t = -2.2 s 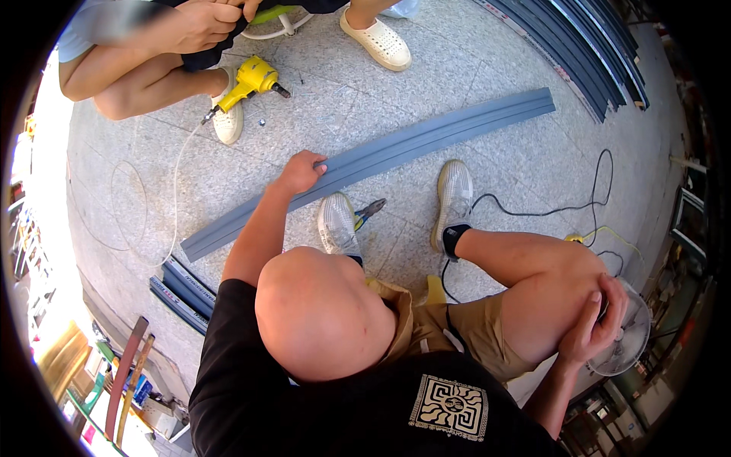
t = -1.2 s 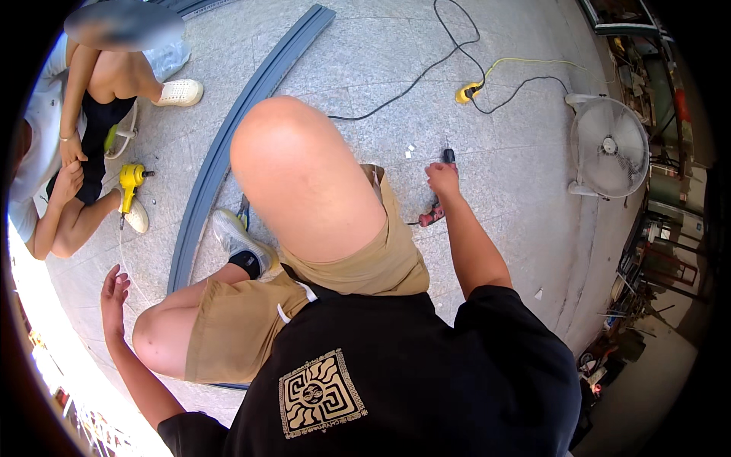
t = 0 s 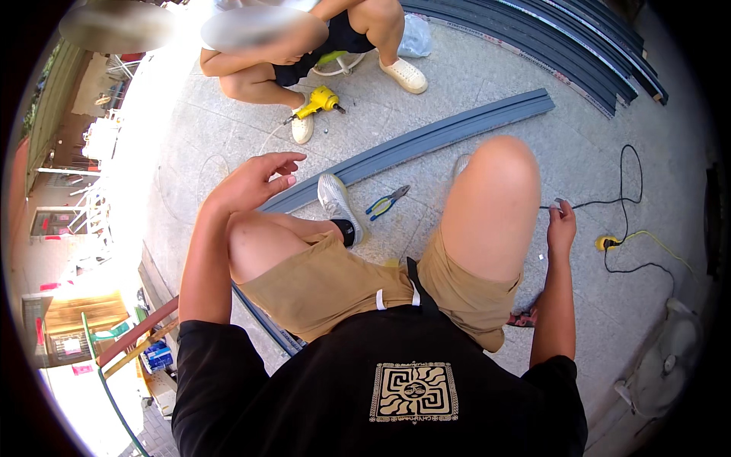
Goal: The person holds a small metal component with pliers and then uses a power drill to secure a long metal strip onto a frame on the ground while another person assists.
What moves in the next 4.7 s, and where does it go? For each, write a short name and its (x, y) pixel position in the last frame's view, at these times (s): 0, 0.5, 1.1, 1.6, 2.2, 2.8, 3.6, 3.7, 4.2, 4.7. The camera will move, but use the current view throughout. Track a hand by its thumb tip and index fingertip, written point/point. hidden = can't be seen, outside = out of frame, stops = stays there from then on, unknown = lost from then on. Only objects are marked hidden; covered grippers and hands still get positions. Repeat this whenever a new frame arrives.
red power drill: (525, 318) (525, 318) (525, 318) (525, 318) (525, 318) (545, 302) (598, 203) (557, 201) (555, 294) hidden
small silver angle bracket: (559, 203) (518, 106) (355, 168) (360, 164) (324, 158) (320, 146) (379, 160) (372, 181) (383, 207) hidden
left hand: (295, 176)/(308, 155) (342, 155)/(354, 117) (348, 170)/(356, 155) (353, 172)/(351, 160) (311, 152)/(310, 155) (328, 139)/(334, 140) (371, 161)/(374, 163) (373, 177)/(375, 179) (383, 208)/(381, 210) (400, 205)/(395, 205)
right hand: (553, 201)/(560, 197) (532, 143)/(503, 118) (389, 168)/(366, 164) (516, 157)/(507, 128) (517, 324)/(512, 331) (525, 313)/(523, 321) (558, 241)/(556, 245) (538, 244)/(536, 252) (527, 302)/(524, 308) (539, 251)/(533, 255)

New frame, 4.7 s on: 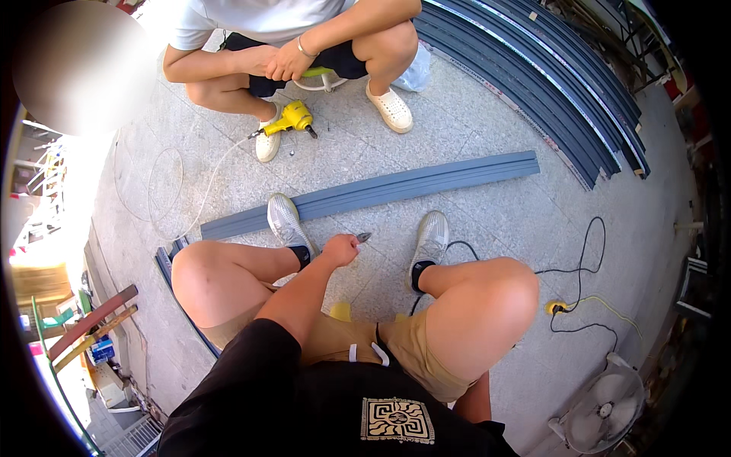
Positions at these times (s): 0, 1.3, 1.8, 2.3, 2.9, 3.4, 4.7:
blue and green handled pliers: (359, 239) (354, 247) (360, 249) (313, 194) (307, 227) (295, 229) (295, 233)
small silver angle bracket: hidden (391, 241) (372, 241) (371, 218) (358, 220) (351, 208) (354, 213)
left hand: (359, 251)/(354, 249) (343, 254)/(340, 242) (350, 255)/(345, 250) (315, 202)/(309, 208) (298, 230)/(297, 248) (296, 239)/(293, 251) (292, 247)/(287, 239)
right hand: (490, 317)/(483, 320) (395, 249)/(403, 241) (376, 250)/(386, 243) (374, 231)/(386, 230) (363, 230)/(366, 226) (364, 222)/(360, 215) (364, 230)/(361, 222)

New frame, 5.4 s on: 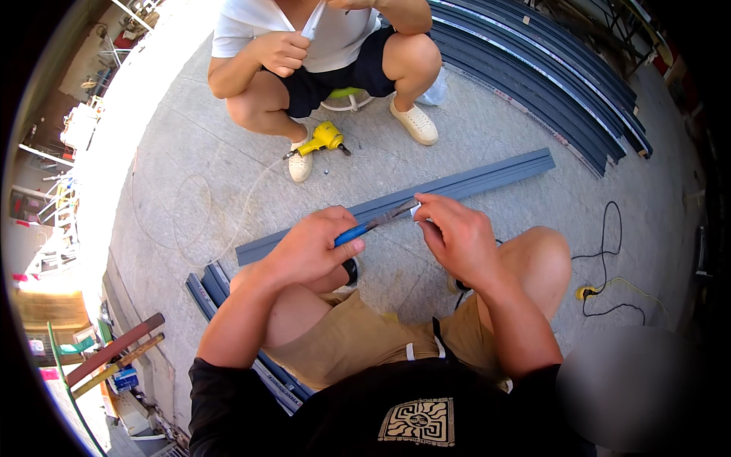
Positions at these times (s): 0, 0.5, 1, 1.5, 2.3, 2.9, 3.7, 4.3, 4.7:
small silver angle bracket: (415, 210) (415, 207) (416, 204) (416, 202) (418, 205) (419, 204) (423, 206) (430, 206) (429, 206)

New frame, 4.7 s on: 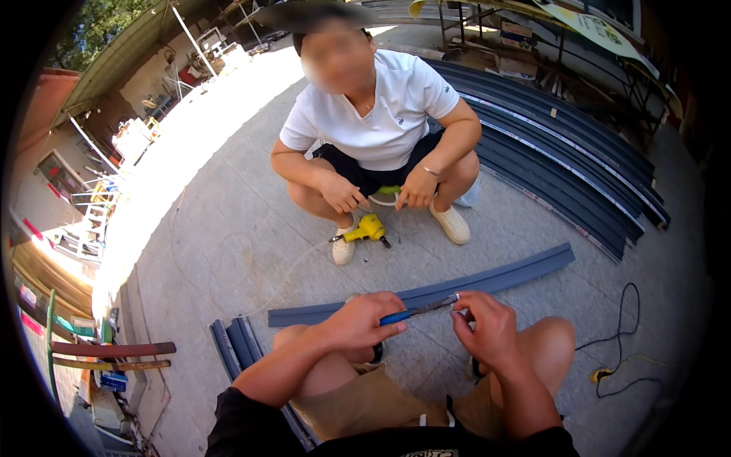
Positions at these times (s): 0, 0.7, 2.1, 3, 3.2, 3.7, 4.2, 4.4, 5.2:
blue and green handled pliers: (412, 311) (413, 313) (416, 314) (417, 313) (418, 313) (417, 313) (412, 310) (392, 293) (387, 286)
small silver angle bracket: (456, 298) (455, 299) (459, 299) (460, 299) (462, 299) (462, 298) (456, 296) (432, 280) (425, 275)
left hand: (404, 327)/(396, 318) (403, 328)/(405, 306) (405, 329)/(413, 304) (407, 328)/(414, 304) (408, 328)/(415, 304) (408, 329)/(411, 306) (403, 324)/(400, 309) (385, 306)/(379, 294) (377, 303)/(366, 296)
right hand: (459, 312)/(461, 307) (458, 314)/(461, 309) (462, 315)/(467, 309) (463, 315)/(468, 308) (464, 315)/(469, 308) (465, 314)/(470, 309) (462, 315)/(466, 303) (468, 322)/(470, 300) (495, 296)/(517, 258)

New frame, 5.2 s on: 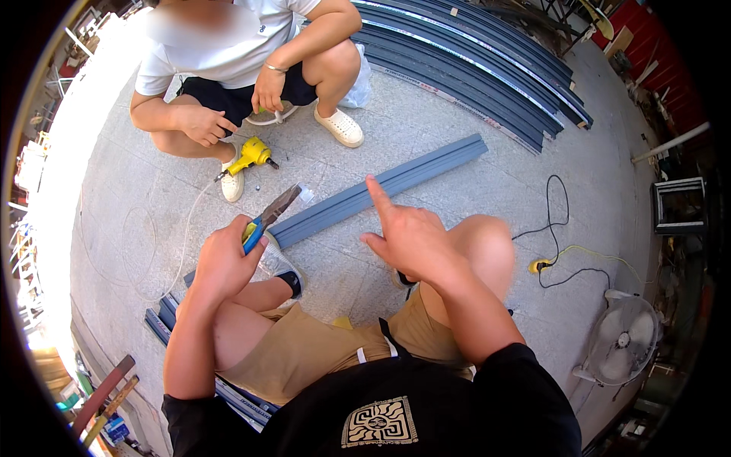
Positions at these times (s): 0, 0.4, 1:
right hand: (392, 201)/(410, 153) (422, 172)/(456, 128) (506, 191)/(517, 177)

